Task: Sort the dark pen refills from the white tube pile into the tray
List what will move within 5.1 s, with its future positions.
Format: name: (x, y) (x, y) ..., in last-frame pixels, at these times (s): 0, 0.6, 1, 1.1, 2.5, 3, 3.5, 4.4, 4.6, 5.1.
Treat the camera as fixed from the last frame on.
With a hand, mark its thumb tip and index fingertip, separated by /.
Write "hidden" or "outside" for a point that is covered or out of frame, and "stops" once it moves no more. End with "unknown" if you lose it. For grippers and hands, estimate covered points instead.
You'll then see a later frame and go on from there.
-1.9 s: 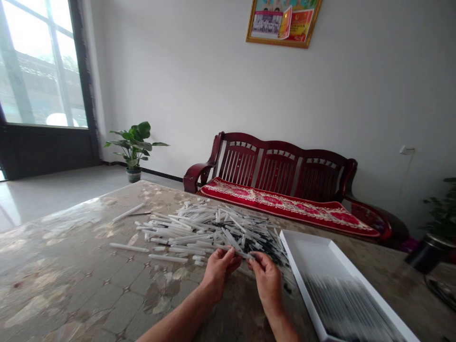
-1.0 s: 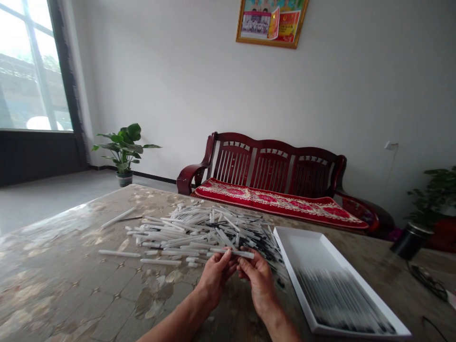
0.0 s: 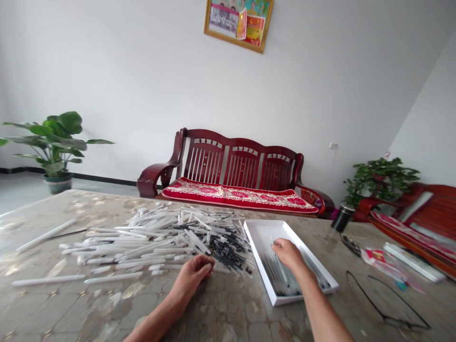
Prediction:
left hand: (217, 265)/(214, 265) (211, 260)/(209, 261) (200, 265)/(205, 262) (201, 268)/(206, 265) (198, 262)/(205, 256) (196, 260)/(203, 254) (197, 263)/(205, 256) (205, 263)/(211, 252) (211, 262)/(213, 260) (201, 250)/(199, 257)
right hand: (272, 248)/(274, 253) (272, 259)/(271, 263) (233, 268)/(228, 267) (230, 272)/(226, 270) (237, 252)/(233, 253) (237, 250)/(233, 249) (239, 248)/(233, 249) (222, 248)/(222, 249) (225, 246)/(224, 246) (242, 256)/(236, 256)

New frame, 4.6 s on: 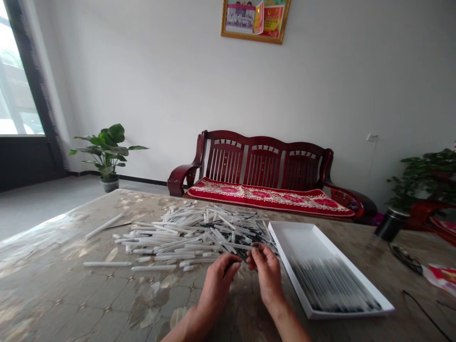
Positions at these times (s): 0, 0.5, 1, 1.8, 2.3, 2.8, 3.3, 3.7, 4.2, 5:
translucent white pen: (229, 263) (222, 254) (222, 255) (223, 253) (223, 253) (223, 254) (225, 256) stops
dark pen refill: hidden hidden (270, 261) (247, 252) (245, 254) (242, 255) hidden hidden hidden hidden
left hand: (238, 261)/(240, 260) (227, 249)/(226, 256) (229, 251)/(227, 257) (230, 250)/(228, 253) (230, 250)/(228, 253) (230, 250)/(228, 253) (233, 252)/(230, 256) stops
right hand: (252, 247)/(250, 247) (269, 258)/(263, 257) (277, 266)/(270, 270) (245, 254)/(246, 253) (244, 255)/(244, 254) (245, 256)/(242, 256) (247, 253)/(244, 265) (247, 253)/(245, 267) (244, 254)/(245, 267) (242, 254)/(245, 271)

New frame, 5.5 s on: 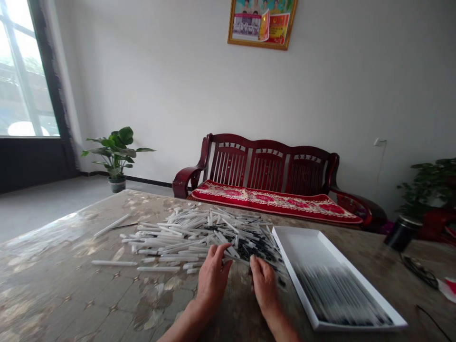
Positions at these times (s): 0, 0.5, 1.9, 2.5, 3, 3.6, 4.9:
translucent white pen: (232, 259) (217, 247) (221, 249) (226, 252) (229, 254) stops
translucent pen cap: hidden hidden (257, 248) (246, 253) (244, 257) (247, 262) (247, 258)
left hand: (228, 261)/(231, 250) (226, 248)/(226, 247) (227, 246)/(224, 248) (231, 249)/(228, 252) (232, 252)/(229, 252) (234, 253)/(232, 257) (235, 254)/(232, 259)
right hand: (251, 256)/(252, 274) (260, 256)/(254, 239) (258, 248)/(255, 244) (246, 253)/(246, 253) (245, 254)/(244, 257) (245, 255)/(245, 264) (241, 262)/(243, 249)

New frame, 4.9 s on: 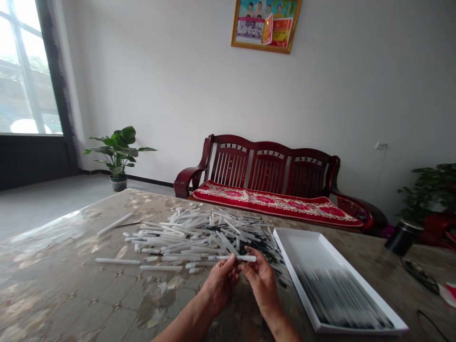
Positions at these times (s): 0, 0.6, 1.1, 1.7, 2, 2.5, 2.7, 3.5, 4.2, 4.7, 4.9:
translucent white pen: (232, 257) (228, 252) (227, 251) (227, 253) (228, 254) (228, 256) (228, 256) (227, 255) (224, 253) (205, 252) (206, 252)
translucent pen cap: (249, 258) (255, 255) (259, 256) (259, 253) (258, 255) (258, 259) (258, 259) (258, 259) hidden hidden hidden
left hand: (237, 255)/(234, 259) (233, 250)/(228, 251) (232, 249)/(229, 251) (234, 251)/(229, 252) (234, 251)/(229, 253) (235, 252)/(229, 255) (234, 252)/(229, 254) (234, 252)/(229, 255) (230, 247)/(225, 251) (206, 241)/(204, 249) (209, 241)/(209, 249)
right hand: (243, 263)/(245, 249) (255, 256)/(254, 252) (260, 255)/(258, 246) (258, 252)/(257, 248) (273, 251)/(269, 240) (281, 259)/(271, 246) (279, 262)/(268, 250) (282, 258)/(271, 247) (281, 257)/(271, 251) (256, 257)/(247, 249) (249, 254)/(242, 248)

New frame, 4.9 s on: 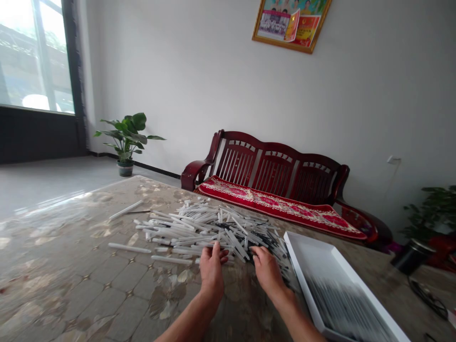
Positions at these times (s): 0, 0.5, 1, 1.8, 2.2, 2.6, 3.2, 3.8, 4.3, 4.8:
translucent white pen: (216, 249) (219, 247) (232, 250) (239, 256) (241, 258) (244, 260) (248, 260) (287, 252) hidden hidden
left hand: (220, 238)/(218, 246) (225, 240)/(224, 245) (238, 245)/(234, 249) (243, 252)/(237, 254) (246, 256)/(241, 257) stops
right hand: (257, 255)/(249, 248) (246, 242)/(246, 243) (258, 256)/(256, 253) (259, 263)/(254, 260) (258, 264)/(254, 264) (256, 265)/(257, 272) (259, 265)/(257, 260) (298, 244)/(292, 243) unknown

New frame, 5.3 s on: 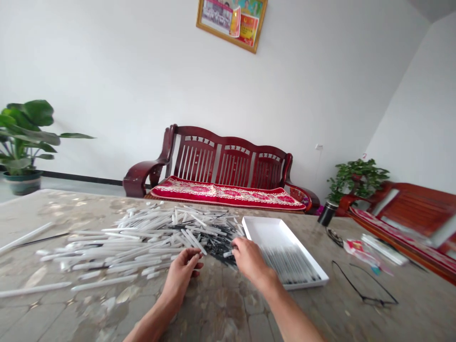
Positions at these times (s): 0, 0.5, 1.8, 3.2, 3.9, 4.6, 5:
left hand: (205, 253)/(201, 253) (205, 253)/(200, 254) (196, 259)/(199, 256) (185, 255)/(194, 240) (196, 245)/(195, 248) (191, 244)/(190, 248) (202, 244)/(198, 251)
right hand: (238, 250)/(233, 247) (229, 260)/(224, 255) (224, 259)/(223, 258) (209, 251)/(204, 252) (230, 259)/(227, 258) (223, 251)/(221, 253) (218, 253)/(215, 256)

